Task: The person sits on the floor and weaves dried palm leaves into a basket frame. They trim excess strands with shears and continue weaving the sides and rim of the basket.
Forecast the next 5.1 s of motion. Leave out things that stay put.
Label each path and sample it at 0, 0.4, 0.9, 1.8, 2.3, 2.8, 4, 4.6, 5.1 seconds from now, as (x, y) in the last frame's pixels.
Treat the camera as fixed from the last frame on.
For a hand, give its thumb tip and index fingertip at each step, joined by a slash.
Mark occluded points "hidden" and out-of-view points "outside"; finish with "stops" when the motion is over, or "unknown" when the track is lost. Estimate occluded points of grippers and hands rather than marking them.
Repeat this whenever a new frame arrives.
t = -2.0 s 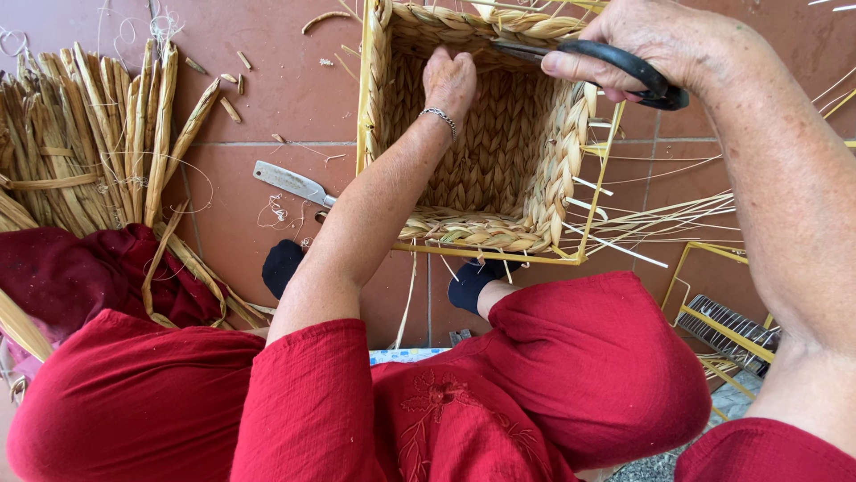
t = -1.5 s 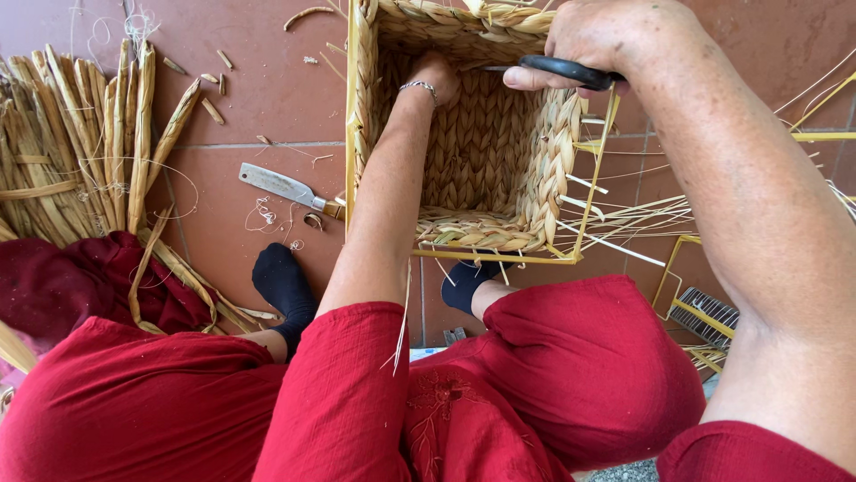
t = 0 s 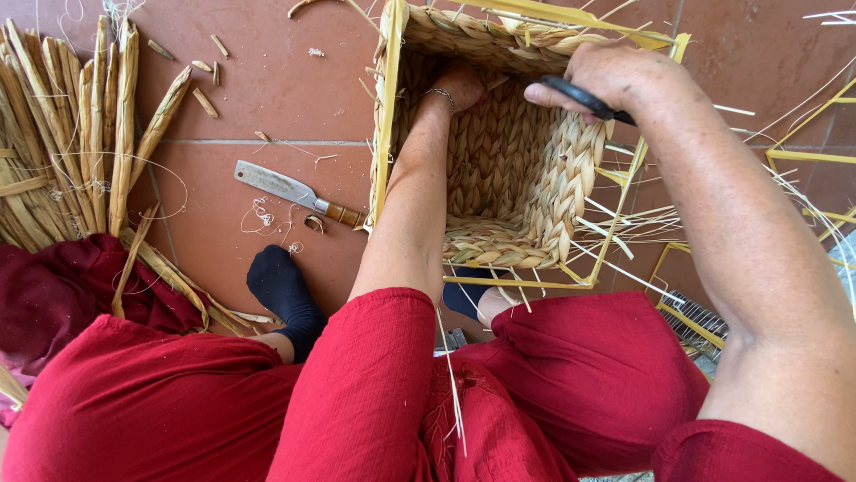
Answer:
woven basket with yellow frame: (495, 141) (496, 139) (493, 142) (485, 166) (480, 181) (478, 183) (481, 186) (488, 177) (488, 177)
black-handled shears: (546, 86) (543, 88) (592, 124) (580, 149) (630, 260) (559, 276) (505, 281) (482, 224) (460, 222)
left hand: (512, 78)/(494, 60) (519, 83)/(498, 45) (537, 89)/(551, 84) unknown
right hand: (527, 99)/(593, 120) (524, 100)/(587, 123) (613, 143)/(619, 133) (601, 166)/(608, 155) (645, 329)/(659, 249) (577, 342)/(586, 266) (539, 324)/(519, 273) (491, 247)/(483, 249) (463, 224)/(495, 268)

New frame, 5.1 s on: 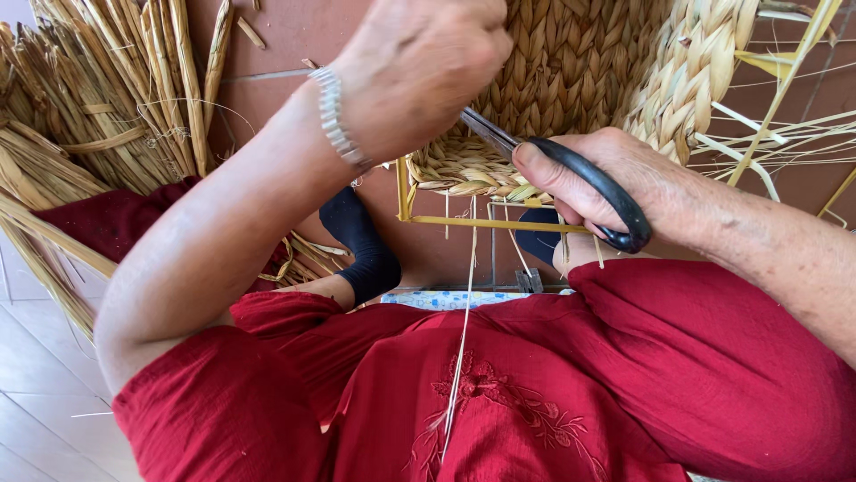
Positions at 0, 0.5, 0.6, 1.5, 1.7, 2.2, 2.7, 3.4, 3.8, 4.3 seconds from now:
woven basket with yellow frame: (562, 78) (559, 83) (559, 83) (569, 61) (572, 60) (556, 69) (547, 75) (554, 70) (557, 77) (562, 88)
black-handled shears: (519, 150) (517, 151) (507, 150) (506, 89) (504, 96) (496, 104) (499, 108) (486, 95) (496, 110) (540, 145)
left hand: (457, 59)/(464, 59) (440, 94)/(460, 74) (442, 92)/(454, 77) outside outside unknown
right hand: (519, 153)/(569, 208) (519, 150)/(567, 217) (518, 152)/(562, 215) (513, 89)/(507, 147) (508, 101)/(507, 151) (492, 114)/(505, 157) (498, 126)/(494, 140) (490, 109)/(497, 151) (500, 122)/(509, 163) (546, 225)/(585, 150)

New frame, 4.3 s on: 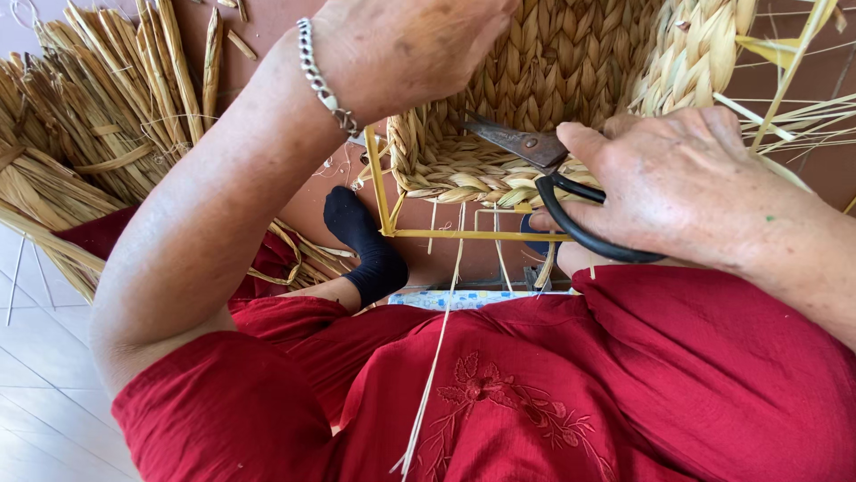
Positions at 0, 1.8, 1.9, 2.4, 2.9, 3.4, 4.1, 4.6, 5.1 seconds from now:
woven basket with yellow frame: (551, 83) (553, 65) (555, 66) (559, 63) (555, 66) (561, 75) (545, 70) (546, 70) (551, 65)
black-handled shears: (531, 143) (503, 148) (501, 145) (490, 140) (559, 68) outside (699, 97) (704, 96) (693, 92)
right hand: (538, 227)/(580, 146) (497, 122)/(555, 185) (500, 117)/(548, 181) (480, 126)/(505, 176) (565, 79)/(574, 123) (827, 227)/outside (720, 105)/(762, 94) (733, 97)/(758, 78) (735, 103)/(749, 75)

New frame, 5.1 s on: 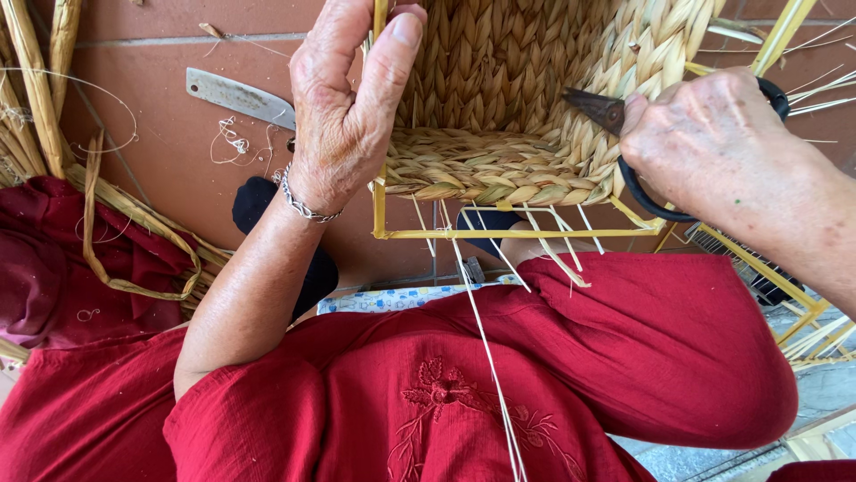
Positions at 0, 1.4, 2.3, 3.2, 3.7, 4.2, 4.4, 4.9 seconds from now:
woven basket with yellow frame: (528, 83) (573, 96) (639, 75) (622, 67) (591, 54) outside outside (545, 54)
black-handled shears: (618, 116) (732, 140) (761, 70) (754, 42) (824, 60) outside outside (739, 148)
left hand: (406, 26)/(410, 15) (480, 72)/(488, 56) (682, 161)/(707, 148) (734, 163)/(750, 150) (727, 42)/(724, 24) outside outside (420, 36)/(426, 1)
right hand: (648, 128)/(655, 108) (709, 230)/(759, 166) (726, 139)/(836, 55) (713, 125)/outside (767, 134)/outside outside (834, 192)/outside (690, 221)/(779, 144)

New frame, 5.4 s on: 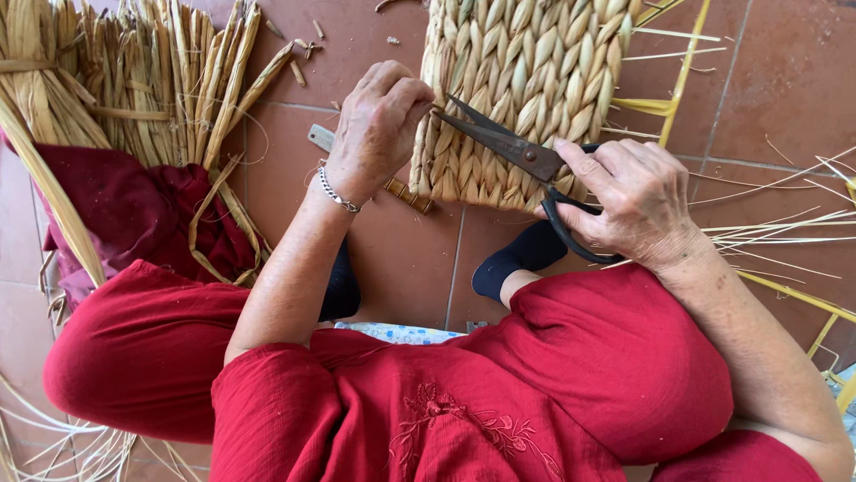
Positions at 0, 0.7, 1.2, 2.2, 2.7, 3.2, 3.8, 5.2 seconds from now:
woven basket with yellow frame: (528, 94) (526, 95) (512, 91) (507, 97) (502, 124) (489, 102) (421, 31) (450, 37)
black-handled shears: (531, 155) (526, 140) (657, 64) (610, 45) (739, 161) (792, 206) (670, 155) (621, 173)
left hand: (431, 105)/(425, 98) (385, 71)/(399, 53) (525, 21)/outside outside (481, 130)/(484, 44) (478, 148)/(487, 61) (326, 15)/outside (385, 98)/(324, 13)
right hand: (549, 207)/(563, 145) (543, 191)/(554, 131) (633, 135)/(684, 77) (577, 109)/(611, 44) (708, 199)/(735, 171) (780, 247)/(749, 227) (632, 159)/(650, 144) (540, 122)/(561, 63)

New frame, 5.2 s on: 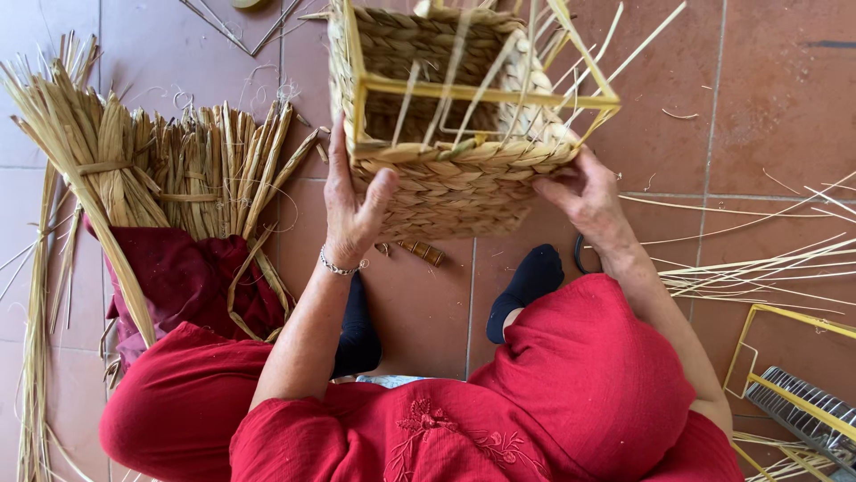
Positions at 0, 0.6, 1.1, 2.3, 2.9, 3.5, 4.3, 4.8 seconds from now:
woven basket with yellow frame: (448, 120) (526, 138) (493, 157) (493, 144) (488, 142) (493, 129) stops
black-handled shears: (586, 234) (586, 234) (586, 234) (586, 234) (586, 234) (601, 196) (670, 165) (660, 130)
left hand: (393, 176)/(342, 114) (403, 119)/(394, 101) (384, 161)/(371, 123) (471, 52)/(499, 40) (474, 126)/(474, 118) (492, 138)/(487, 129) (478, 131)/(477, 125) (489, 137)/(483, 132)
right hand: (539, 182)/(552, 130) (513, 238)/(507, 188) (601, 150)/(636, 142) (551, 154)/(589, 110) (595, 220)/(603, 218) (588, 257)/(598, 235) (575, 215)/(609, 166) (572, 189)/(597, 142)

